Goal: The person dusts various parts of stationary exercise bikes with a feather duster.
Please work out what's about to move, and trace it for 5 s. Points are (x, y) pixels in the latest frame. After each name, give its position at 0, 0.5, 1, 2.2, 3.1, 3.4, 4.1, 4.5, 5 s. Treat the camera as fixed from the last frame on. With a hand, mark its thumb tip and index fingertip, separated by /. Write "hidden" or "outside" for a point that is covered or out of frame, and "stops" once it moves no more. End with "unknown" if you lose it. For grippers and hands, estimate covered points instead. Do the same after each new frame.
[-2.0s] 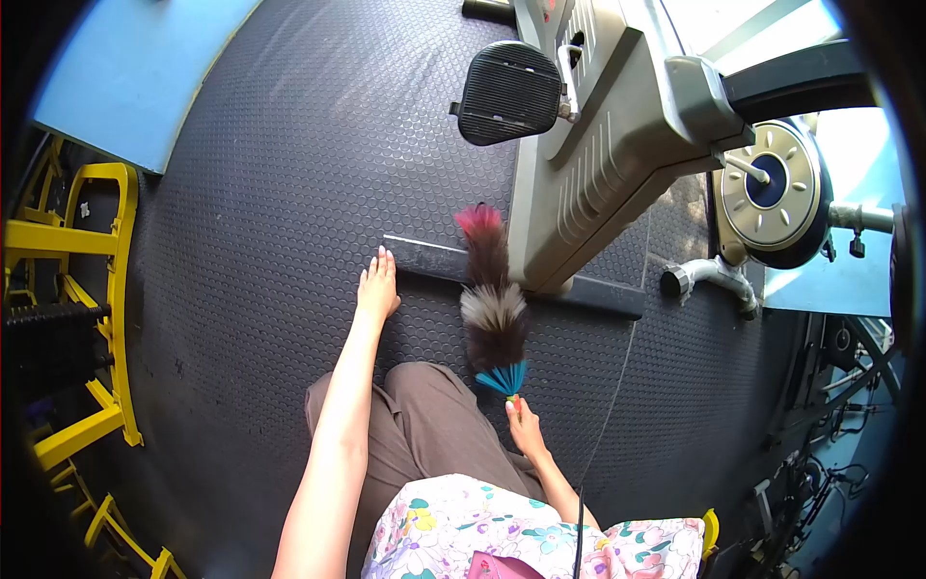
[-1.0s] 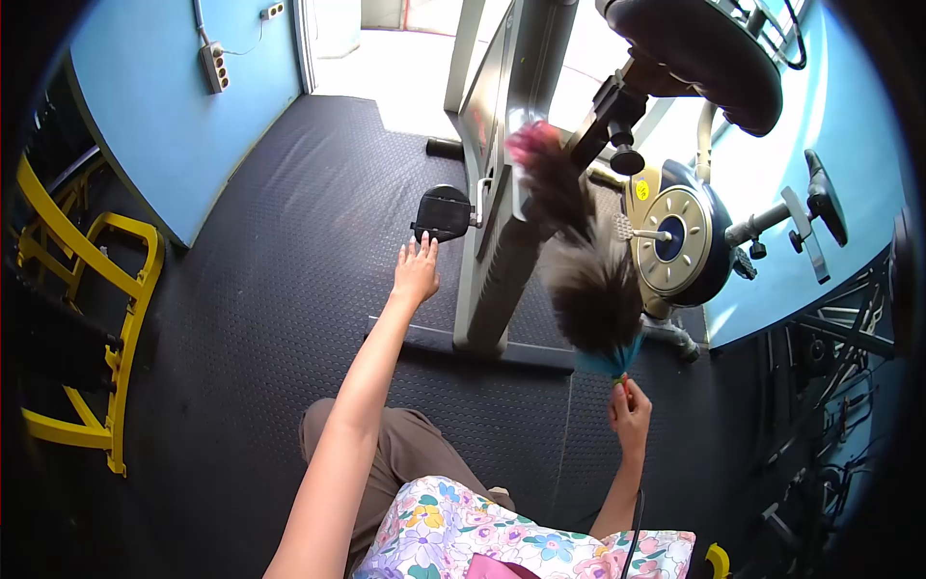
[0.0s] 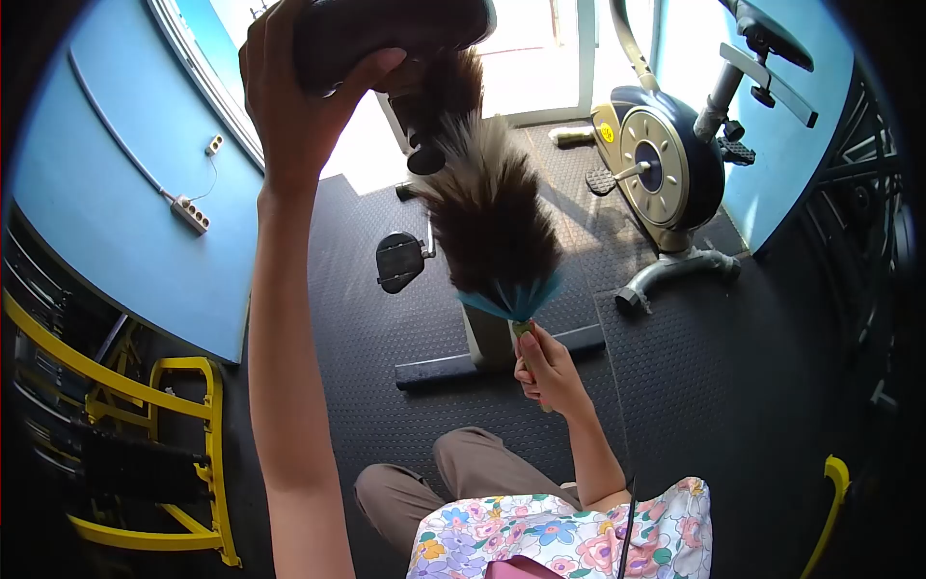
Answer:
multicolored feather duster: (482, 188) (483, 205) (567, 159) outside outside outside outside hidden hidden
left hand: (388, 51)/outside (294, 18)/outside outside outside outside outside outside/(264, 48) outside/(297, 51) outside/(272, 57)
right hand: (524, 334)/(515, 352) (512, 308)/(503, 332) (794, 248)/(814, 287) outside unknown

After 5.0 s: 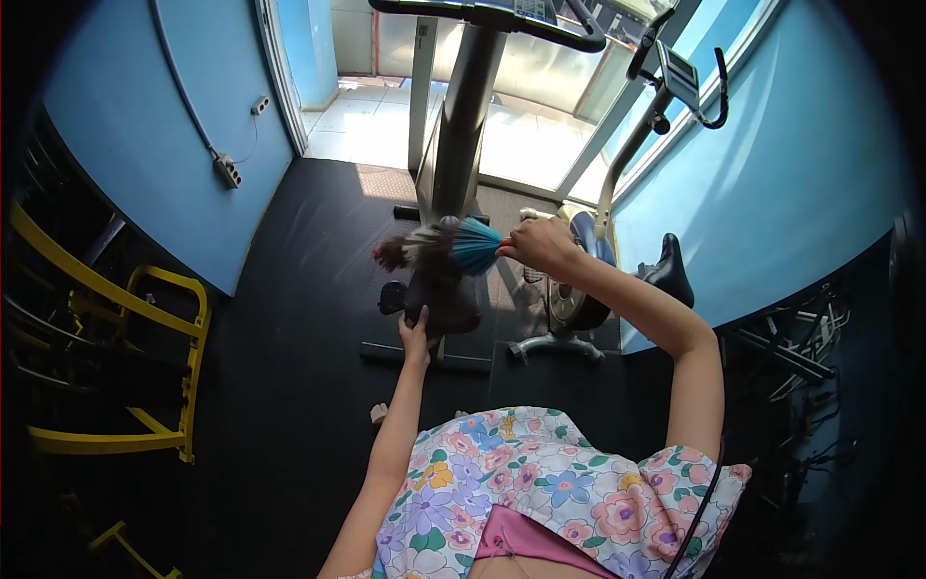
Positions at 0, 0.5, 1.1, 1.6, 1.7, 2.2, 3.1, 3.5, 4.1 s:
multicolored feather duster: (440, 246) (433, 216) (438, 267) (464, 328) (469, 314) (501, 308) (505, 361) (432, 329) (501, 337)
left hand: (426, 306)/(412, 305) (424, 306)/(406, 309) (422, 305)/(410, 306) (429, 316)/(415, 307) (426, 311)/(415, 307) (432, 305)/(414, 308) (436, 309)/(399, 319) (434, 308)/(414, 314) (434, 308)/(419, 313)
right hand: (500, 257)/(525, 252) (495, 238)/(521, 230) (531, 283)/(555, 280) (552, 342)/(562, 339) (549, 341)/(558, 342) (527, 371)/(526, 386) (558, 406)/(562, 411) (508, 362)/(514, 363) (557, 373)/(564, 376)

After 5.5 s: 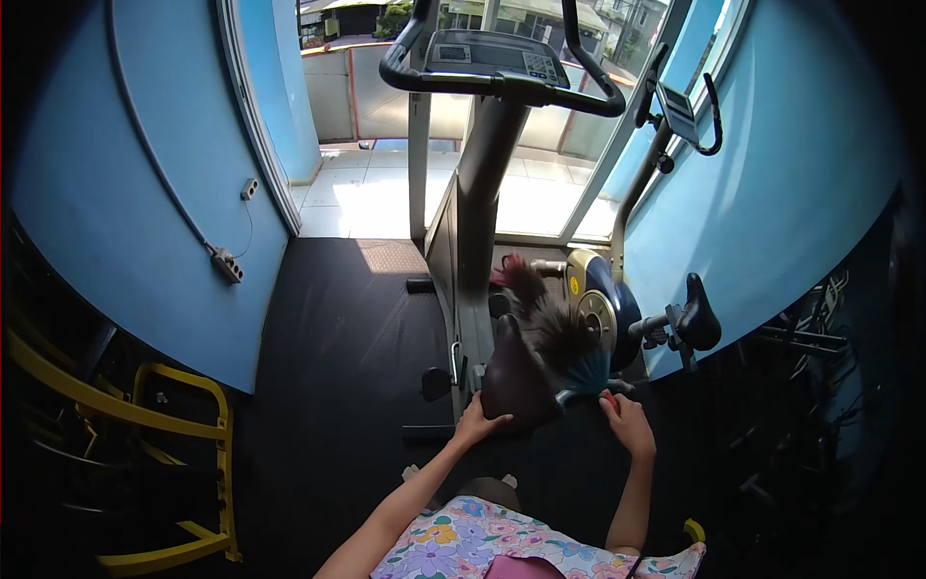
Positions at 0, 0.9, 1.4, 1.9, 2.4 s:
multicolored feather duster: (550, 329) (495, 338) (570, 116) (510, 58) (469, 38)
left hand: (512, 416)/(481, 388) (501, 417)/(481, 395) (414, 261)/(418, 250) (340, 121)/(340, 115) (378, 55)/(381, 40)
right hand: (603, 398)/(613, 407) (557, 386)/(579, 392) (579, 196)/(586, 216) (544, 102)/(561, 122) (497, 56)/(512, 68)

